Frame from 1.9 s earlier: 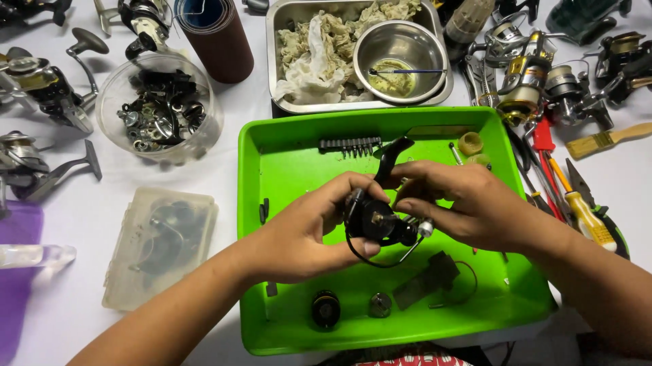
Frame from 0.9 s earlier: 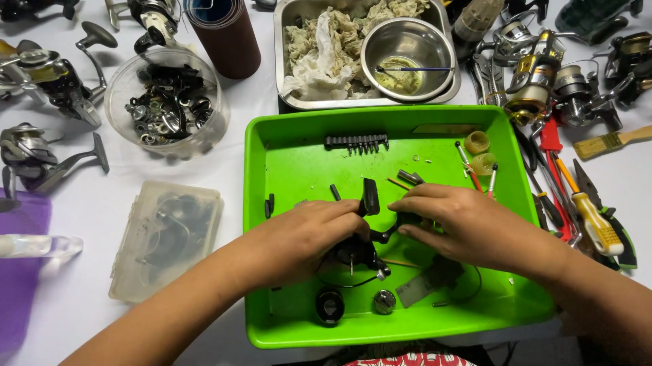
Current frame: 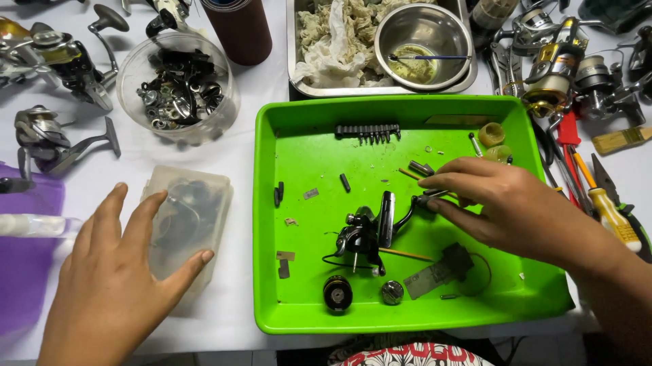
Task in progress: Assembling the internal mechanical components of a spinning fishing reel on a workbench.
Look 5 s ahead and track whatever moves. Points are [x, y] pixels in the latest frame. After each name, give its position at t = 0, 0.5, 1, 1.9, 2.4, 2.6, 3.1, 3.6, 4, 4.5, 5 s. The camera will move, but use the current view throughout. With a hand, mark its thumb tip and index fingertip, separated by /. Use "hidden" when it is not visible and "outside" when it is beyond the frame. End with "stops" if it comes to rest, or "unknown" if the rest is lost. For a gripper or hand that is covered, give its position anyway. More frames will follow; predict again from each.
translucent plastic parts box: [185, 226] [178, 224] [361, 120] [364, 122] [366, 100] [364, 97] [398, 125] [393, 114] [371, 95] [366, 85] [355, 94]
left hand: [206, 256]/[163, 195] [191, 280]/[152, 189] [331, 199]/[364, 81] [359, 172]/[338, 89] [364, 150]/[335, 64] [360, 158]/[313, 45] [366, 197]/[336, 106] [366, 189]/[336, 64] [363, 188]/[328, 67] [363, 183]/[324, 57] [345, 173]/[274, 41]
right hand: [431, 210]/[419, 188] [451, 188]/[438, 158] [418, 103]/[403, 35] [386, 173]/[371, 126] [391, 144]/[377, 106] [390, 148]/[375, 106] [469, 35]/outside outside [365, 137]/[362, 133] [358, 153]/[369, 153] [453, 132]/[445, 128]

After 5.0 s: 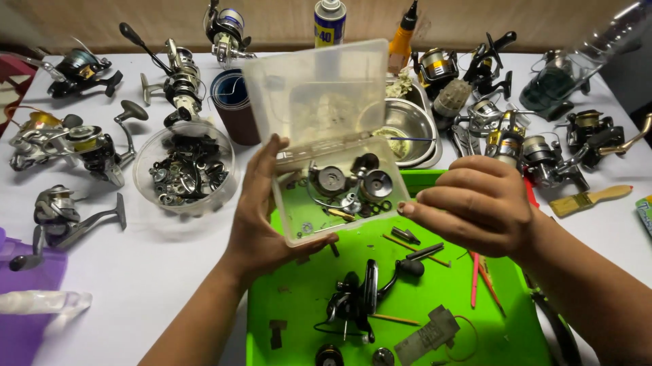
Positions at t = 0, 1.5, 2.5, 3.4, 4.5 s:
black spinning fishing reel: [354, 299] [354, 299] [354, 299] [359, 263] [346, 227]
translucent plastic parts box: [336, 183] [157, 295] stops
tiny metal washer: [401, 205] [479, 228] [419, 276] [431, 251] [383, 231]
left hand: [331, 244]/[272, 142] [189, 322]/[95, 351] [354, 320]/[358, 244] [356, 235]/[346, 248] [329, 214]/[348, 205]
right hand: [415, 213]/[408, 210] [483, 242]/[498, 241] [429, 285]/[413, 264] [442, 261]/[427, 242] [388, 245]/[384, 231]

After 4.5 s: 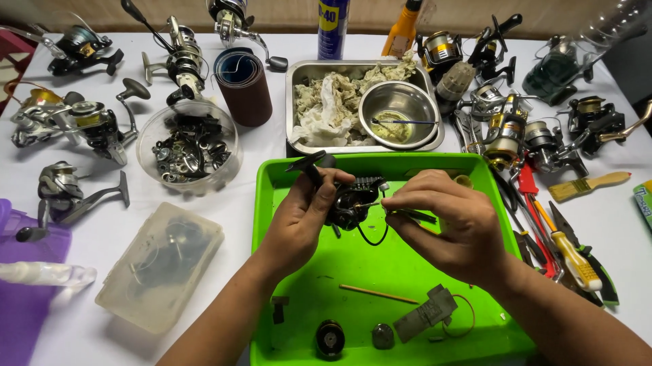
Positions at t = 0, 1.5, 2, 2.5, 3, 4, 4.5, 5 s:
black spinning fishing reel: [346, 203] [358, 208] stops
left hand: [331, 189]/[349, 182] [355, 229]/[348, 225] [356, 228]/[349, 224] [357, 228]/[351, 223] [356, 226]/[348, 221] [352, 231]/[350, 219] stops
right hand: [388, 218]/[385, 204] [371, 216]/[372, 199] [374, 216]/[377, 203] [372, 217]/[376, 208] [374, 213]/[372, 200] stops

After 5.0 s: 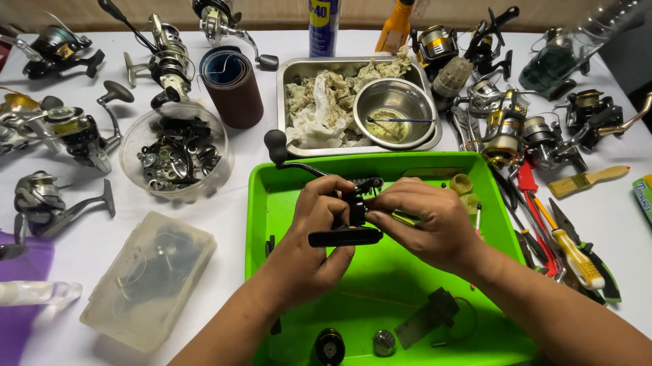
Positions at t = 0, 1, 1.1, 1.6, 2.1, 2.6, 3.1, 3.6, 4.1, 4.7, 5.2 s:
left hand: [348, 240]/[346, 227] [349, 242]/[348, 226] [349, 241]/[348, 228] [349, 238]/[346, 226] [348, 239]/[347, 225] [348, 239]/[348, 224] [347, 237]/[347, 224] [346, 232]/[344, 223] [363, 242]/[347, 221] stops

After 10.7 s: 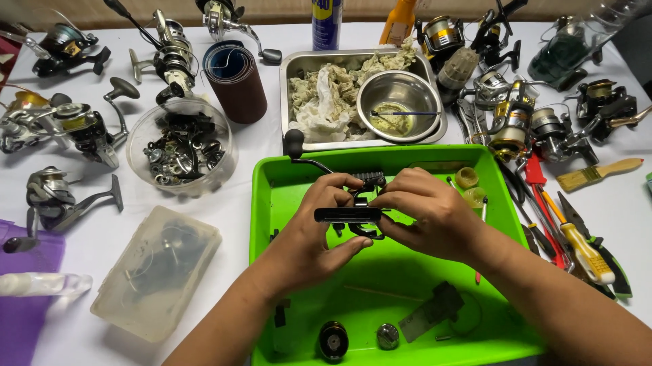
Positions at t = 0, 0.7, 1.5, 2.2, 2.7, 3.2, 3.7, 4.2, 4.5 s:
black spinning fishing reel: [358, 207] [359, 208] [360, 209] [361, 210] [363, 212] [355, 216] [351, 217] [353, 207] [344, 202]
left hand: [368, 240]/[352, 217] [370, 238]/[354, 217] [369, 239]/[355, 218] [365, 237]/[354, 215] [368, 236]/[355, 216] [376, 251]/[356, 210] [374, 252]/[359, 214] [371, 238]/[340, 218] [362, 229]/[324, 215]
right hand: [375, 210]/[374, 209] [374, 209]/[375, 209] [371, 209]/[375, 210] [374, 209]/[376, 211] [373, 211]/[378, 211] [374, 220]/[382, 213] [374, 222]/[378, 225] [391, 202]/[390, 200] [402, 182]/[395, 141]

